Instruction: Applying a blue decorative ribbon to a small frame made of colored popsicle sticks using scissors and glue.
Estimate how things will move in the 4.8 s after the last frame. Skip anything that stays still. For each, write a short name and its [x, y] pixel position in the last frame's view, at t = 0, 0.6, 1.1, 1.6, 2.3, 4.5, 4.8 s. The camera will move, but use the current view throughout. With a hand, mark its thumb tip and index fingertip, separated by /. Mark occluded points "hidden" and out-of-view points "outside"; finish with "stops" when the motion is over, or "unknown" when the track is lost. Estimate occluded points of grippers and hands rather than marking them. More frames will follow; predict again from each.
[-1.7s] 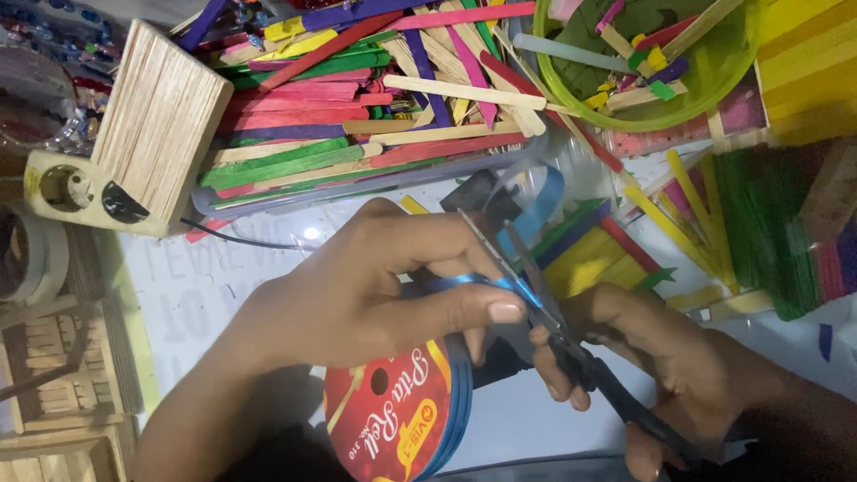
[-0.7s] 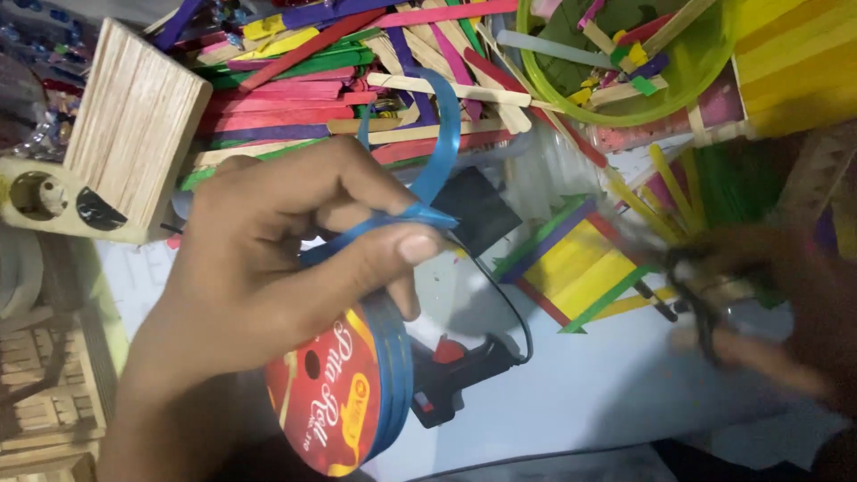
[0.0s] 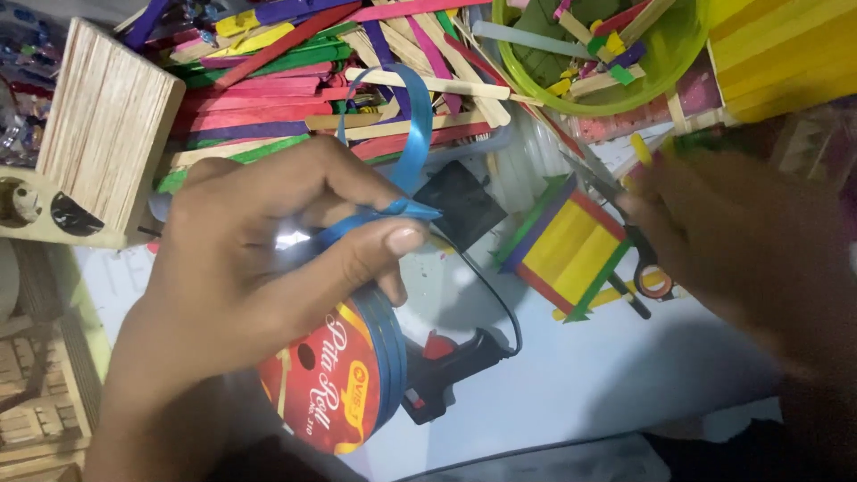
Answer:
blue ribbon roll with red label: [329, 372] hidden hidden hidden hidden [280, 360] [254, 349]
colored popsicle stick frame: [568, 249] [568, 249] [568, 249] [561, 235] [621, 201] [457, 226] [457, 226]
cream utility knife: hidden hidden hidden hidden hidden [631, 184] [519, 166]
right hand: [626, 196]/[650, 201] [678, 204]/[678, 192] [657, 329]/[644, 290] [623, 309]/[602, 287] [634, 224]/[648, 226] [613, 266]/[593, 225] [561, 186]/[520, 226]

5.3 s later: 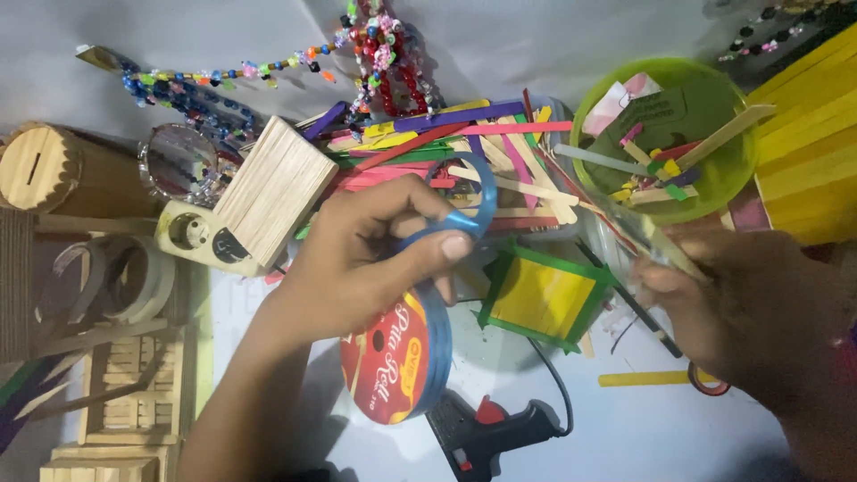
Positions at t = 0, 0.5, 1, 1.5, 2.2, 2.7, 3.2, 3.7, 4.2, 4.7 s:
blue ribbon roll with red label: [394, 351] [398, 357] [420, 354] [437, 358] [447, 367] [428, 376] [434, 381] [429, 369] [428, 380] [429, 381]
cream utility knife: [669, 252] [629, 292] [613, 292] [624, 291] [625, 289] [615, 302] [615, 301] [614, 295] [614, 301] [622, 304]
left hand: [464, 245]/[460, 247] [449, 229]/[459, 246] [473, 245]/[473, 248] [494, 258]/[492, 248] [501, 263]/[518, 205] [501, 285]/[499, 278] [505, 291]/[492, 291] [502, 277]/[456, 284] [510, 297]/[465, 299] [514, 308]/[463, 305]
right hand: [653, 273]/[678, 292] [651, 335]/[605, 292] [655, 320]/[599, 291] [648, 318]/[604, 281] [648, 313]/[604, 276] [645, 345]/[615, 303] [647, 365]/[648, 325] [645, 358]/[651, 320] [651, 332]/[637, 287] [663, 318]/[632, 283]

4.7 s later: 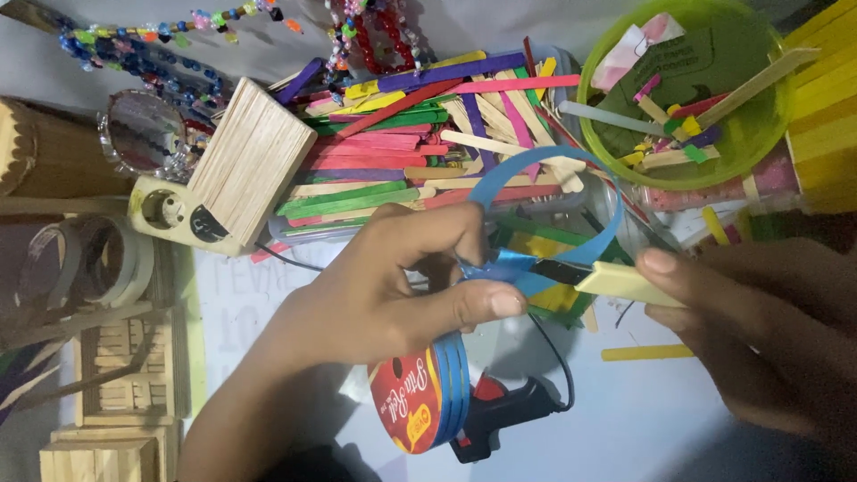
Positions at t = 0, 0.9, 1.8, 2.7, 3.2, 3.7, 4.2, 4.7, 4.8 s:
blue ribbon roll with red label: [418, 382] [383, 408] [432, 398] [443, 385] [464, 386] [503, 333] [524, 310] [539, 293] [539, 289]
cream utility knife: [636, 285] [636, 295] [622, 214] [814, 103] [745, 341] [668, 265] [690, 266] [700, 301] [715, 299]
curled blue ribbon strip: hidden hidden [578, 262] [666, 121] [718, 119] stops
left hand: [513, 298]/[456, 294] [504, 316]/[447, 311] [554, 321]/[540, 311] [552, 317]/[568, 252] [571, 347]/[577, 194] [575, 304]/[554, 190] [583, 302]/[559, 251] [585, 298]/[549, 256] [579, 291]/[559, 256]
right hand: [682, 300]/[648, 262] [714, 353]/[650, 298] [601, 260]/[597, 217] [808, 110]/[819, 121] [575, 323]/[626, 350] [545, 325]/[629, 318] [545, 350]/[635, 329] [548, 336]/[632, 325] [561, 328]/[643, 320]

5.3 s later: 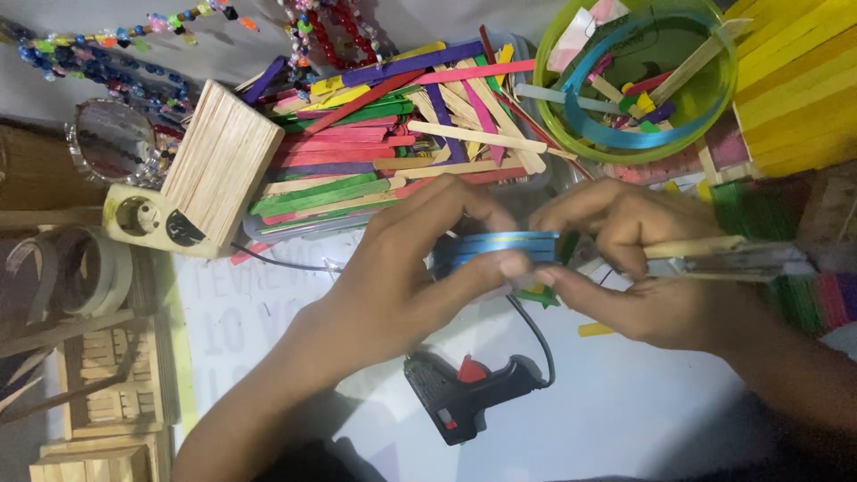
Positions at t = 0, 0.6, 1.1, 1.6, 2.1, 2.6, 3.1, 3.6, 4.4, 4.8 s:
blue ribbon roll with red label: [495, 254] [492, 255] [453, 262] [440, 274] [503, 276] [556, 286] [526, 354] [520, 325] [503, 263] [483, 252]
cream utility knife: [703, 258] [730, 239] [756, 165] [821, 160] [670, 209] [681, 248] [661, 231] [822, 183] [657, 181] [745, 140]
left hand: [521, 269]/[507, 240] [510, 281]/[511, 210] [476, 284]/[503, 220] [463, 272]/[472, 240] [505, 299]/[472, 280] [529, 286]/[519, 264] [532, 323]/[544, 278] [523, 352]/[530, 318] [489, 297]/[487, 213] [481, 275]/[482, 211]
right hand: [550, 274]/[632, 281] [557, 266]/[618, 265] [609, 285]/[697, 259] [665, 207]/[726, 233] [564, 297]/[653, 271] [563, 304]/[650, 284] [590, 303]/[595, 270] [665, 295]/[768, 266] [582, 273]/[565, 239] [632, 209]/[643, 240]

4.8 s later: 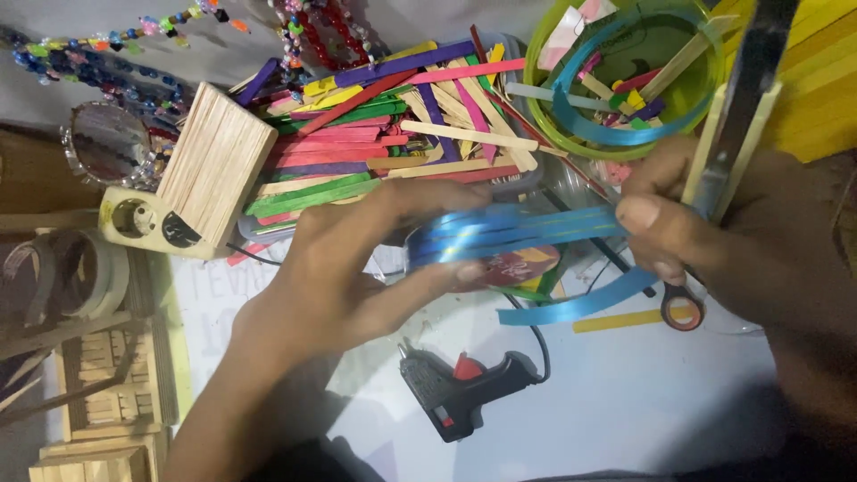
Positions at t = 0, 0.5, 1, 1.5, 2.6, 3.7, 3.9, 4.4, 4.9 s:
blue ribbon roll with red label: [475, 248] [463, 240] [498, 250] [493, 286] [444, 318] [403, 289] [404, 290] [395, 275] [420, 283]
cream utility knife: [734, 134] [732, 133] [649, 180] [616, 207] [752, 170] [661, 167] [627, 194] [600, 235] [568, 231]
left hand: [474, 270]/[474, 207] [475, 268]/[463, 215] [469, 272]/[471, 218] [526, 333]/[531, 265] [476, 248]/[472, 235] [375, 191]/[409, 149] [381, 196]/[410, 148] [391, 194]/[403, 135] [429, 211]/[452, 161]
right hand: [623, 203]/[636, 234] [613, 217]/[623, 226] [591, 248]/[537, 204] [568, 280]/[541, 241] [632, 208]/[621, 196] [665, 220]/[638, 205] [662, 236]/[608, 154] [606, 264]/[585, 214] [603, 243]/[563, 209]

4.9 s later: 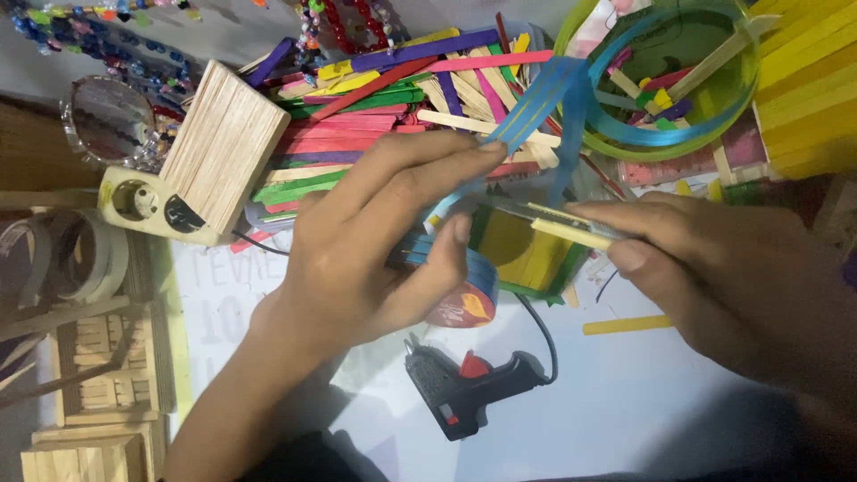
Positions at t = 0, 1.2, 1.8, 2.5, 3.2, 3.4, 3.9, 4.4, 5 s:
blue ribbon roll with red label: [446, 284] [452, 343] [437, 368] [430, 342] [435, 347] [428, 358] [426, 356] [421, 365] [428, 374]
cream utility knife: [589, 233] [557, 261] [569, 285] [569, 266] [577, 269] [583, 259] [590, 261] [602, 264] [602, 270]
left hand: [459, 208]/[486, 156] [425, 233]/[477, 187] [430, 265]/[447, 226] [443, 226]/[452, 225] [469, 238]/[424, 250] [460, 235]/[453, 243] [464, 234]/[461, 251] [466, 252]/[458, 253] [468, 254]/[463, 261]
right hand: [627, 247]/[584, 209] [595, 262]/[554, 271] [602, 277]/[570, 315] [606, 268]/[592, 315] [583, 284]/[582, 300] [589, 281]/[598, 309] [604, 281]/[611, 312] [633, 287]/[595, 247] [631, 290]/[587, 242]

